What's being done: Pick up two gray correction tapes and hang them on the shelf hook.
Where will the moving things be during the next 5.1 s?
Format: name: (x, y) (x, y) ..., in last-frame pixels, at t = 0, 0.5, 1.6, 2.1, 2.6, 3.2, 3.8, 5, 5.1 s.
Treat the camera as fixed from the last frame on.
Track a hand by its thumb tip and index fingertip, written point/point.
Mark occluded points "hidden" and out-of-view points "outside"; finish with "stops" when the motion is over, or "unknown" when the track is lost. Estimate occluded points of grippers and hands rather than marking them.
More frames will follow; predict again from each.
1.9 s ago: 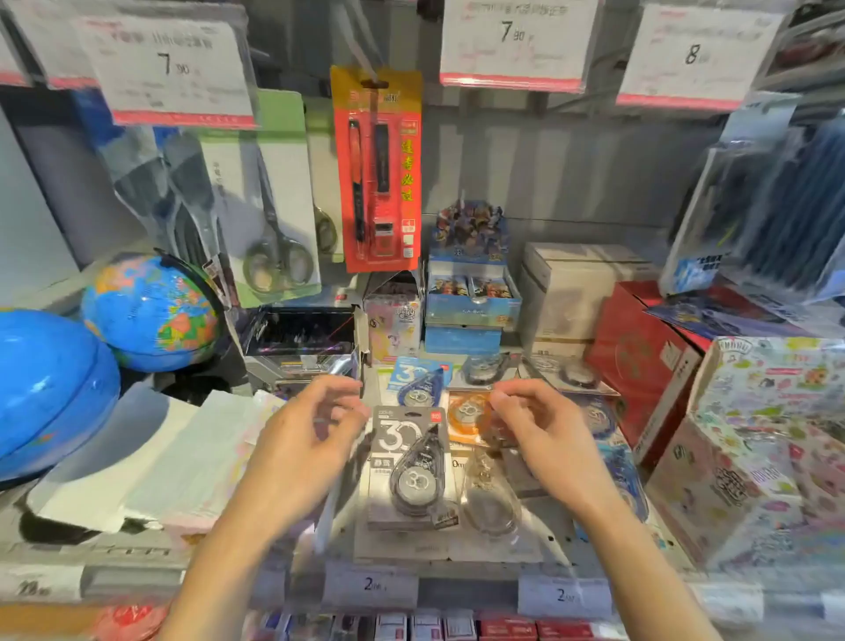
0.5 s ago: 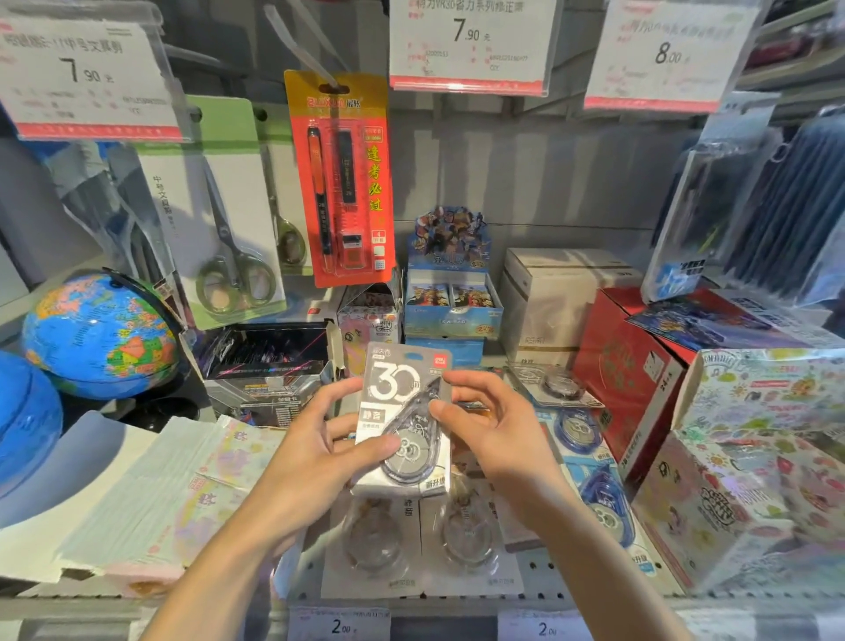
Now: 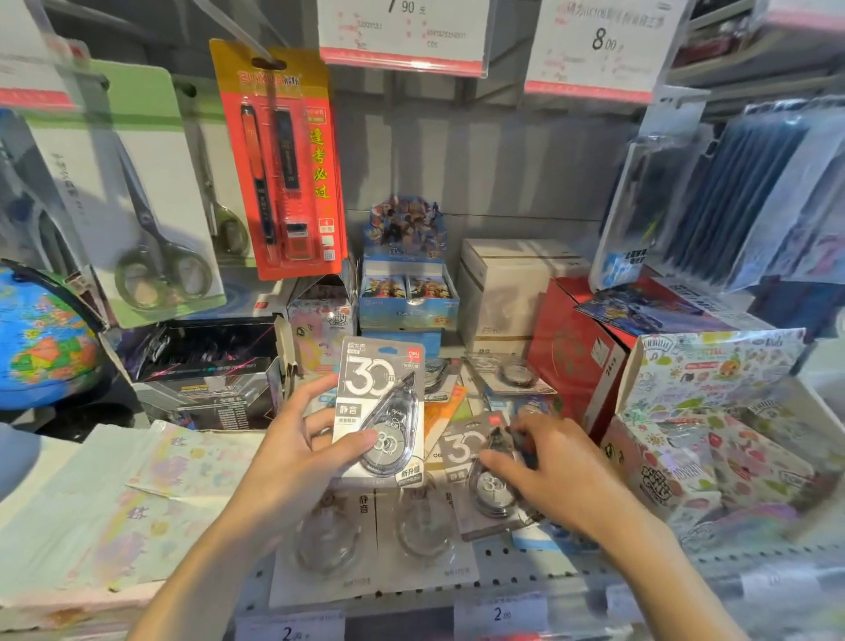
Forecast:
gray correction tape pack: (379, 412) (385, 410) (688, 277) outside outside outside outside (770, 120) (778, 125)
gray correction tape pack: (481, 473) (496, 463) (808, 256) outside outside (827, 206) (823, 145) (600, 165) (605, 168)
left hand: (371, 438)/(348, 379) (376, 437)/(350, 376) (598, 331)/(561, 260) (718, 288)/(709, 207) (704, 220)/(732, 124) (784, 135)/outside (703, 158)/(747, 17) (627, 191)/(614, 103) (631, 195)/(624, 108)
right hand: (476, 447)/(516, 453) (496, 455)/(519, 423) (768, 276)/(789, 235) outside outside (812, 211)/(810, 158) (809, 157)/(823, 103) (626, 155)/(626, 140) (638, 160)/(626, 152)

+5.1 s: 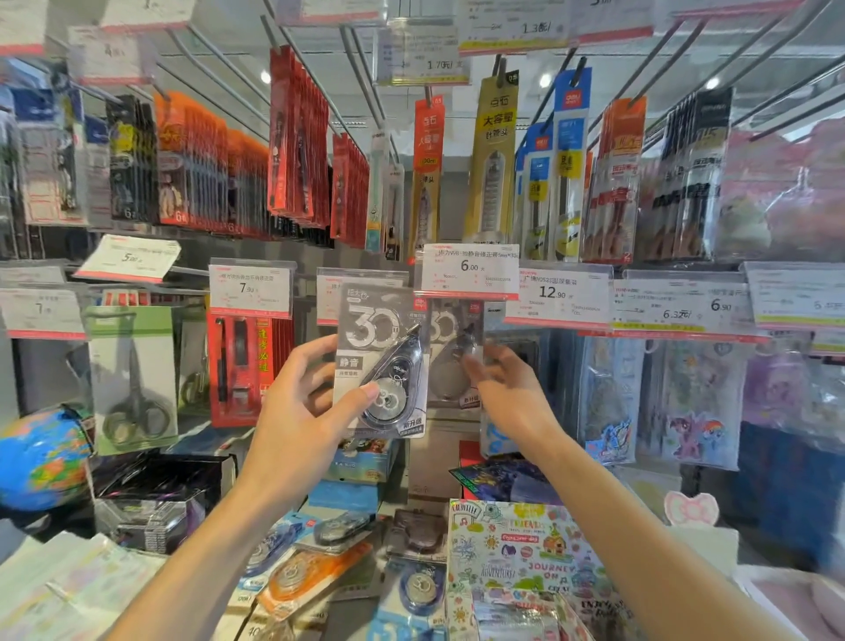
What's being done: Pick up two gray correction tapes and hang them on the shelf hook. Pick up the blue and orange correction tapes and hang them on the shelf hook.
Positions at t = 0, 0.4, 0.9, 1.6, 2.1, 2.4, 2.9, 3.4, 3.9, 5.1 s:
gray correction tape pack: (382, 359) (407, 380) (459, 407) (477, 382) (459, 358) (457, 368) (457, 364) (449, 357) (451, 351) (452, 350)
gray correction tape pack: (454, 357) (450, 336) stops
left hand: (373, 388)/(350, 340) (393, 410)/(374, 359) (404, 403)/(398, 358) (428, 276)/(439, 243) (422, 275)/(436, 249) (421, 278)/(434, 251) (399, 355)/(402, 318) (422, 367)/(411, 324) (424, 360)/(416, 325) (261, 561)/(257, 549)
right hand: (465, 354)/(482, 344) (473, 400)/(463, 393) (481, 421)/(480, 404) (503, 401)/(501, 383) (483, 371)/(484, 353) (478, 367)/(480, 367) (479, 373)/(504, 337) (469, 365)/(492, 323) (455, 367)/(491, 320) (470, 554)/(464, 548)

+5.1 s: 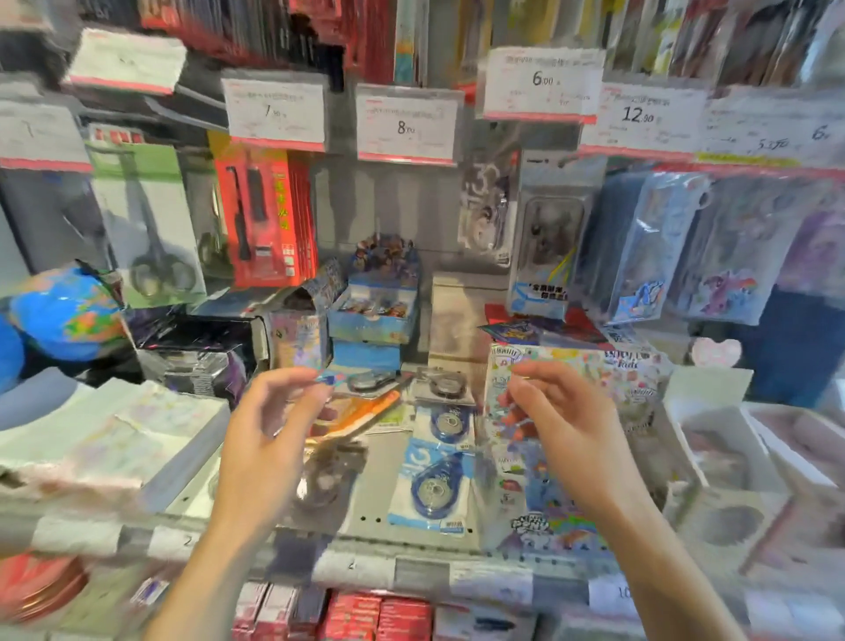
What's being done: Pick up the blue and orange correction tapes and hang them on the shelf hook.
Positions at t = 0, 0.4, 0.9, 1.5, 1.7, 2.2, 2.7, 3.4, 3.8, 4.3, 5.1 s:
gray correction tape pack: (367, 382) (367, 382) (367, 382) (361, 384) (358, 385) (363, 362) (310, 342) (308, 352) (311, 355) (294, 349) (246, 312)
gray correction tape pack: (442, 386) (442, 386) (442, 386) (442, 386) (442, 386) (442, 386) (442, 386) (426, 388) (380, 356) (332, 346) (350, 305)
left hand: (320, 391)/(317, 380) (210, 358)/(213, 347) (247, 342)/(253, 334) (301, 358)/(303, 347) (300, 364)/(302, 355) (300, 363)/(304, 357) (299, 355)/(295, 331) (299, 362)/(296, 338) (302, 362)/(299, 338) (289, 358)/(287, 333) (232, 337)/(226, 297)
right hand: (514, 385)/(509, 380) (397, 382)/(389, 377) (384, 379)/(384, 377) (354, 372)/(404, 375) (356, 376)/(399, 383) (371, 376)/(389, 366) (327, 364)/(340, 349) (423, 390)/(443, 377) (369, 363)/(406, 334) (316, 349)/(352, 325) (343, 327)/(372, 310)

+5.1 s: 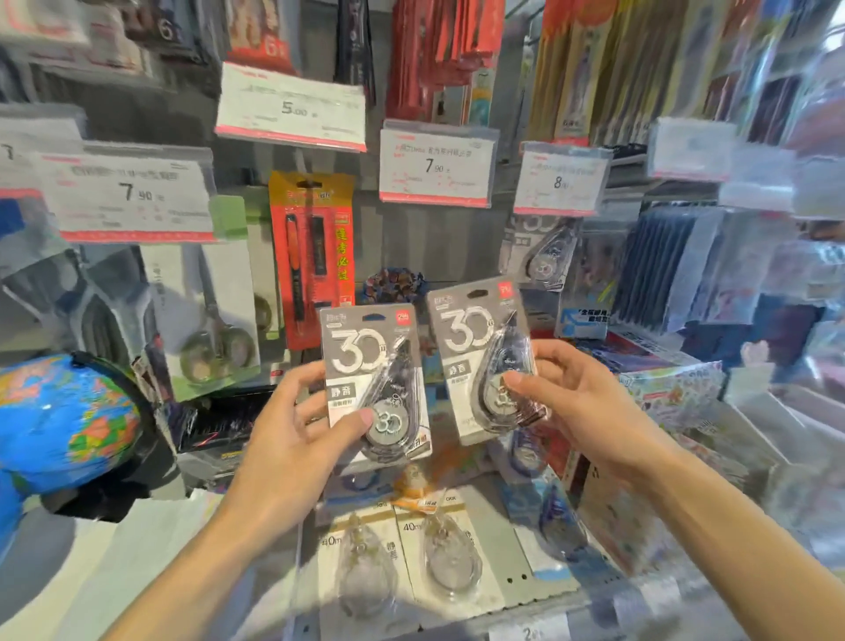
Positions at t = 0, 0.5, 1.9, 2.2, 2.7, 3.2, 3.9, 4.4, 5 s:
gray correction tape pack: (375, 385) (578, 331) (680, 206) (677, 212) (671, 218) (652, 228) (616, 247) (641, 280) (686, 289)
gray correction tape pack: (486, 358) (687, 317) (725, 251) (713, 245) (699, 239) (660, 249) (569, 243) (622, 225) (724, 189)
6.00 price tag: (691, 149) (691, 149) (691, 125) (691, 132) (693, 134) (684, 147) stops
left hand: (367, 417)/(345, 371) (573, 365)/(532, 319) (672, 246)/(639, 175) (667, 251)/(638, 181) (672, 257)/(620, 185) (653, 266)/(606, 200) (607, 284)/(575, 226) (635, 312)/(588, 256) (647, 253)/(658, 211)
right hand: (513, 385)/(506, 360) (696, 342)/(672, 322) (706, 268)/(699, 249) (696, 260)/(688, 242) (681, 257)/(675, 242) (652, 261)/(658, 225) (569, 251)/(575, 228) (655, 289)/(635, 282) (697, 308)/(675, 289)

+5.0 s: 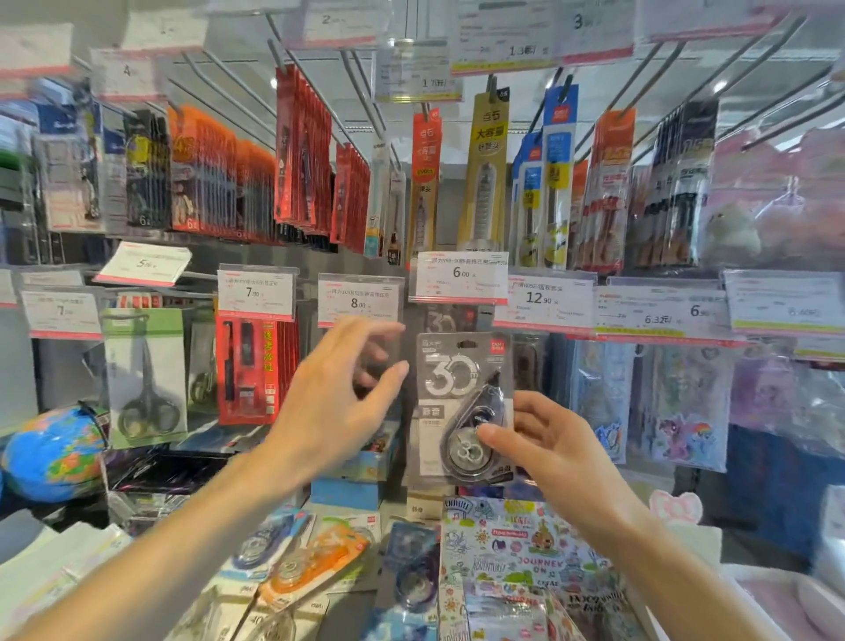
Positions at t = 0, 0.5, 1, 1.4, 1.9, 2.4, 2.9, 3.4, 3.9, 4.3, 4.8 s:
gray correction tape pack: (465, 407) (463, 394) (449, 362) (448, 371) (445, 367) (448, 357) stops
left hand: (404, 368)/(406, 331) (413, 293)/(423, 269) (408, 289)/(420, 260) (403, 299)/(418, 260) (413, 385)/(404, 347) (419, 368)/(412, 331) (421, 367)/(414, 332) (383, 383)/(390, 372) (277, 520)/(283, 504) (181, 529)/(183, 512) (195, 504)/(199, 489)
right hand: (481, 429)/(483, 407) (477, 411)/(479, 389) (464, 379)/(468, 364) (464, 380)/(466, 363) (458, 381)/(491, 327) (453, 373)/(484, 327) (449, 371)/(485, 326) (497, 385)/(500, 375) (483, 509)/(476, 508) (385, 516)/(383, 514) (322, 512)/(321, 512)

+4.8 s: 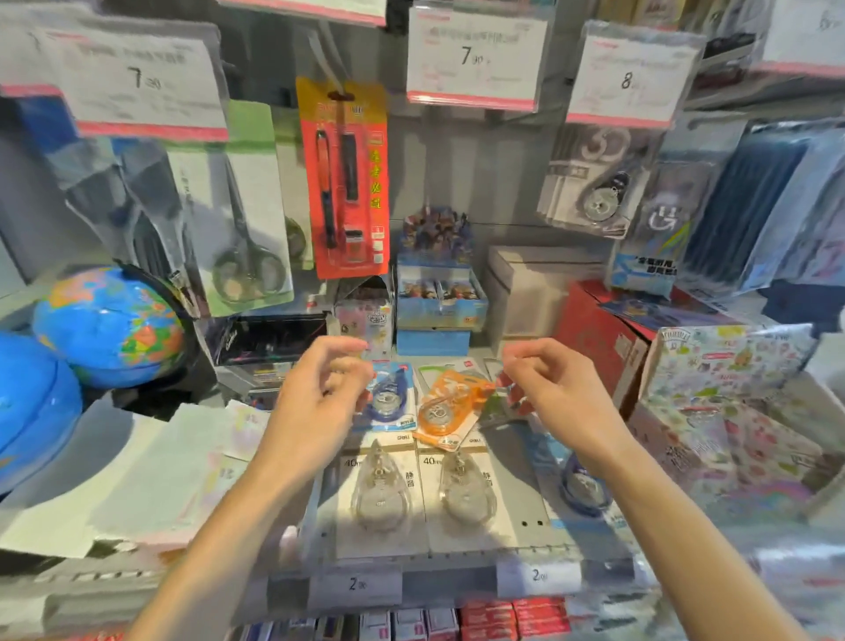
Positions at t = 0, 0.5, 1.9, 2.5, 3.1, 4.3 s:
blue correction tape pack: (387, 397) (394, 396) (400, 357) (416, 320) (619, 258) (789, 84)
orange correction tape pack: (452, 406) (449, 409) (465, 393) (518, 343) (716, 269) (711, 194)
6.00 price tag: (805, 33) (805, 33) (805, 33) (805, 33) (805, 33) (821, 13)
left hand: (365, 366)/(368, 350) (393, 385)/(379, 366) (403, 375)/(382, 347) (418, 345)/(390, 311) (626, 299)/(575, 254) (777, 138)/(720, 59)
right hand: (507, 358)/(502, 358) (454, 389)/(483, 428) (475, 387)/(483, 378) (539, 344)/(545, 323) (782, 274)/(784, 245) (789, 198)/(791, 167)

